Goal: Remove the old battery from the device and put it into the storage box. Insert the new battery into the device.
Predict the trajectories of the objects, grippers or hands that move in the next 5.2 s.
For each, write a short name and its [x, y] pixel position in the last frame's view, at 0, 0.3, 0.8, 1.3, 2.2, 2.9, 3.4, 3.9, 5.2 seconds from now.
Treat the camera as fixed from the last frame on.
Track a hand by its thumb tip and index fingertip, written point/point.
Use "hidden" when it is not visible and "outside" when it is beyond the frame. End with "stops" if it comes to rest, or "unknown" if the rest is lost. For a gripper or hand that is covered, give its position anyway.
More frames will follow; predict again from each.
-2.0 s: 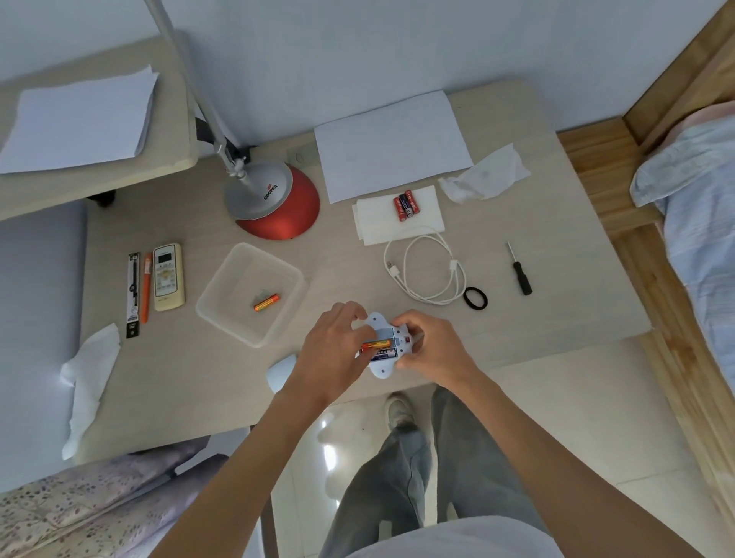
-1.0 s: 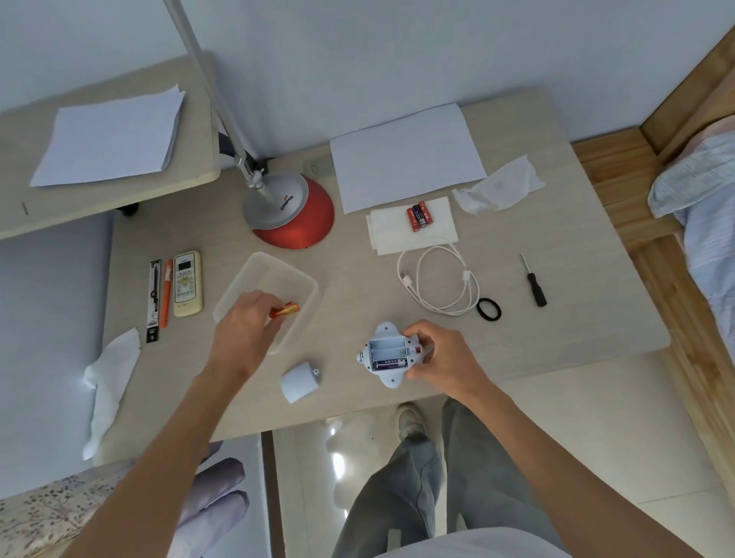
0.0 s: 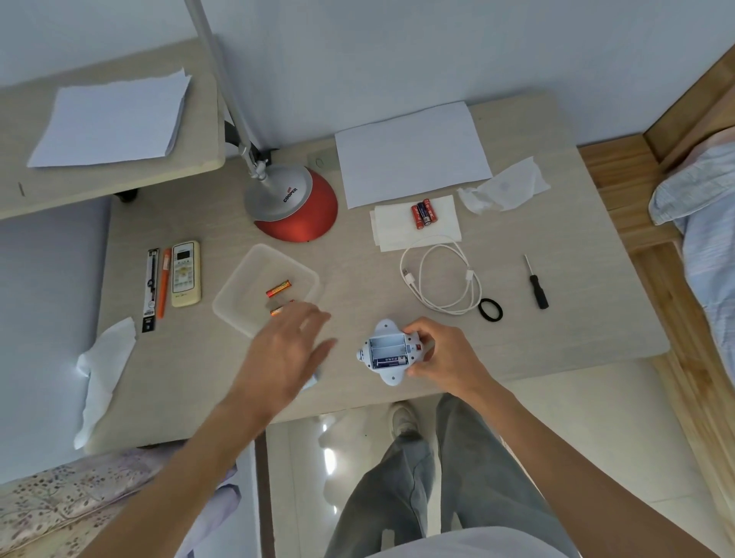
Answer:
dark blue battery: [390, 361] [398, 361] hidden hidden hidden [385, 337] [272, 310] [282, 319] [275, 309]
left hand: [327, 337]/[318, 315] [375, 392]/[381, 352] [357, 385]/[399, 360] [364, 369]/[399, 354] [397, 365]/[390, 354] [374, 358]/[373, 346] [275, 310]/[270, 311] [283, 321]/[280, 331] [403, 375]/[383, 329]

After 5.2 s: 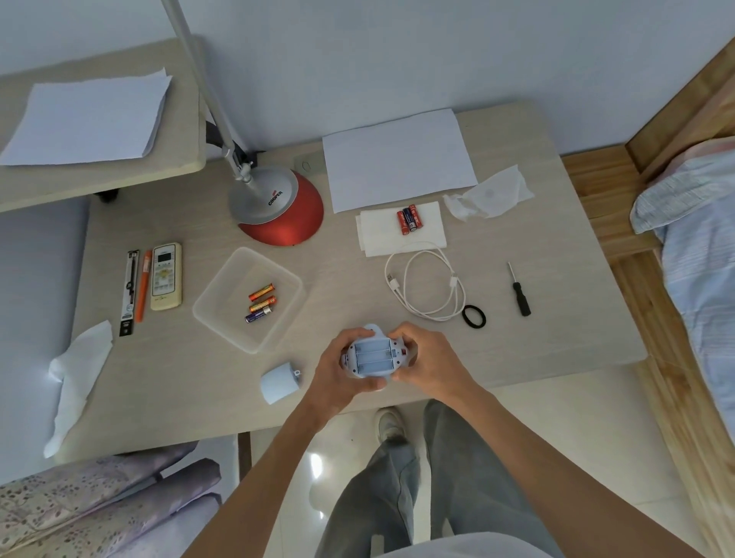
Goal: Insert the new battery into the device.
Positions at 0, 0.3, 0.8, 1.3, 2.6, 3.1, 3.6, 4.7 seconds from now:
red battery: [416, 216] [416, 216] [416, 216] [416, 217] [413, 243] [370, 307] [357, 331] [383, 337]
right hand: [393, 377]/[393, 348] [394, 375]/[390, 344] [431, 256]/[420, 227] [430, 229]/[413, 202] [412, 275]/[411, 234] [373, 317]/[364, 296] [363, 341]/[352, 330] [385, 335]/[386, 329]

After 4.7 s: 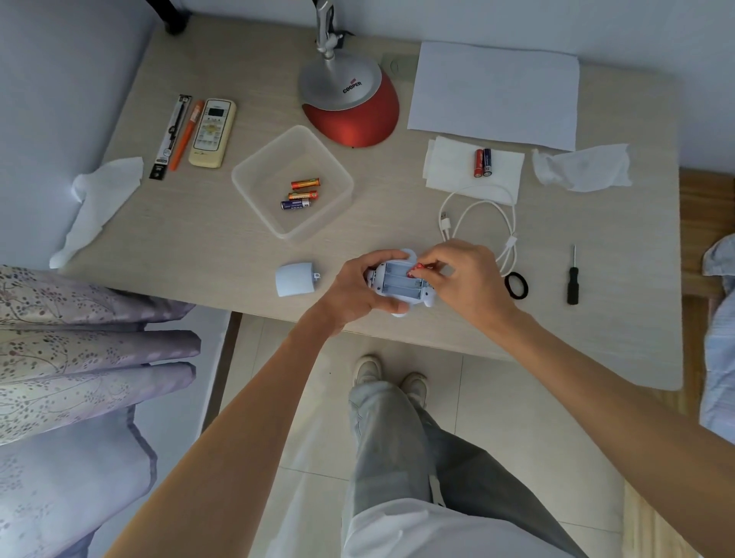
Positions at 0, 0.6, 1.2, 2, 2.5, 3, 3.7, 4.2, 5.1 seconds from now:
red battery: [417, 270] [410, 271] [401, 270] stops
red battery: [479, 163] [479, 163] [479, 163] [479, 163] [479, 163] [479, 163] [479, 163] [475, 167] [360, 251]
left hand: [405, 311]/[404, 260] [404, 312]/[403, 260] [405, 309]/[402, 258] [404, 312]/[402, 261] [404, 313]/[404, 261] [373, 292]/[377, 241] [457, 179]/[453, 146] [477, 180]/[467, 155] [352, 254]/[370, 251]
right hand: [419, 270]/[423, 264] [415, 271]/[430, 271] [404, 270]/[421, 267] [406, 316]/[412, 272] [410, 309]/[417, 262] [405, 301]/[415, 262] [401, 302]/[411, 263] stops

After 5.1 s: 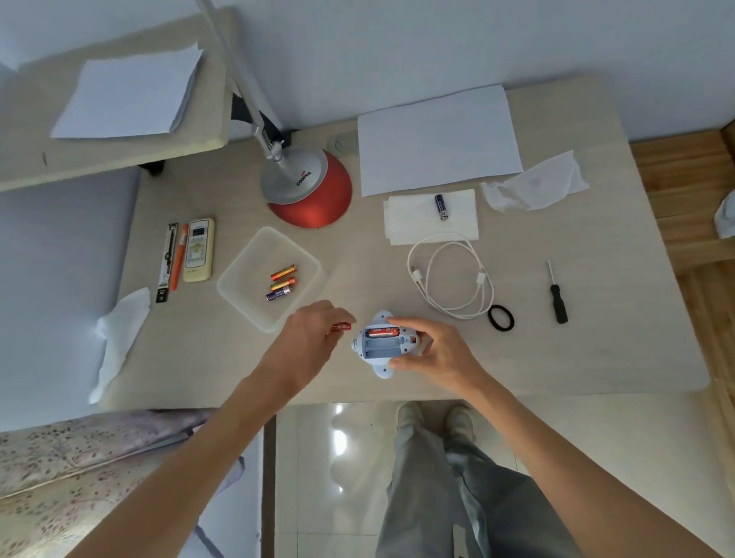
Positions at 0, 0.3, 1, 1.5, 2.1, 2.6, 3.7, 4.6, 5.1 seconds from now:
red battery: [340, 327] [348, 345] [379, 342] [382, 342] [386, 341] stops
dark blue battery: [441, 207] [441, 207] [441, 207] [441, 207] [441, 207] [441, 207] [441, 207] [437, 202] [425, 212]
left hand: [334, 330]/[351, 322] [353, 347]/[357, 343] [382, 349]/[382, 337] [378, 345]/[375, 320] [384, 342]/[372, 328] [388, 337]/[372, 328] [396, 366]/[383, 319] [398, 363]/[389, 318] [397, 365]/[391, 318]
right hand: [392, 362]/[391, 322] [391, 361]/[392, 319] [391, 362]/[392, 318] [391, 361]/[394, 317] [392, 361]/[393, 317] [393, 360]/[396, 316] [399, 366]/[397, 320] [440, 215]/[448, 213] [430, 224]/[432, 216]

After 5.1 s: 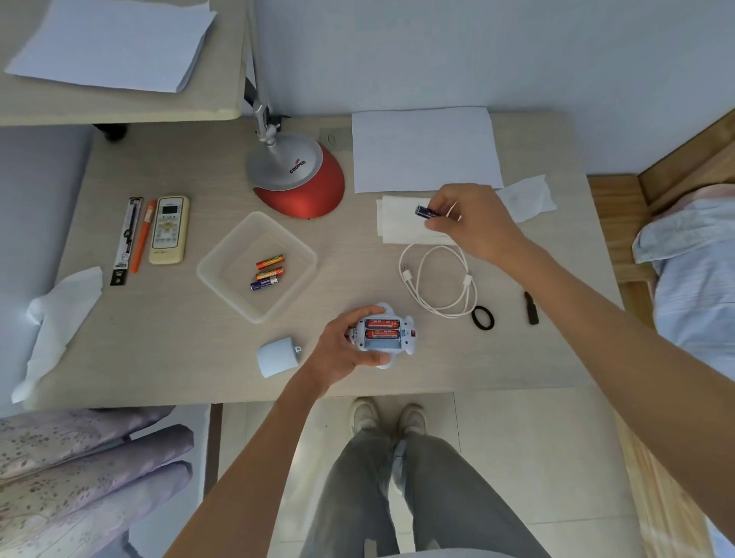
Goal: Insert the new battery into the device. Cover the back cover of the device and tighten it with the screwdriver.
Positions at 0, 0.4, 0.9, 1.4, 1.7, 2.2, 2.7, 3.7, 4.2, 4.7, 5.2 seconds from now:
dark blue battery: [428, 213] [415, 299] [391, 338] [382, 342] [379, 342] [376, 345] stops
left hand: [387, 359]/[381, 313] [388, 360]/[381, 313] [388, 358]/[380, 313] [388, 361]/[380, 312] [388, 362]/[381, 312] [389, 362]/[379, 313] [388, 363]/[381, 315] [384, 364]/[378, 316] [384, 363]/[381, 314] [301, 382]/[298, 333] [283, 376]/[279, 343]
right hand: [431, 225]/[433, 217] [418, 303]/[409, 298] [396, 342]/[391, 330] [399, 344]/[388, 340] [391, 346]/[392, 336] [382, 348]/[388, 343] [379, 346]/[392, 326] [400, 369]/[392, 320] [389, 353]/[393, 314] [386, 355]/[389, 316] [384, 356]/[388, 316]

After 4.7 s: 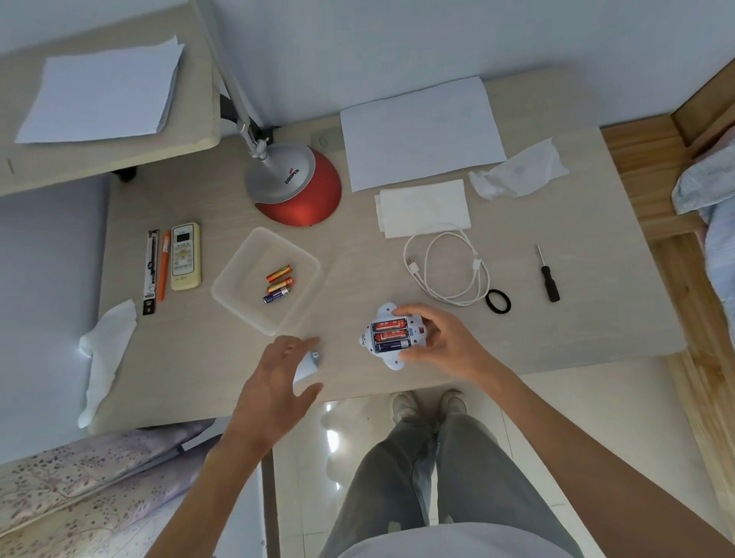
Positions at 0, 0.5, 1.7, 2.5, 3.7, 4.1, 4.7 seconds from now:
light blue battery cover: [303, 367] [302, 367] [391, 333] [384, 332] stops
left hand: [321, 386]/[313, 340] [306, 382]/[298, 350] [395, 349]/[394, 311] [388, 356]/[381, 314] stops
right hand: [401, 352]/[400, 312] [399, 353]/[399, 312] [394, 351]/[395, 311] [396, 352]/[395, 310] [398, 323]/[397, 308] [540, 277]/[544, 272] [549, 275]/[555, 280]

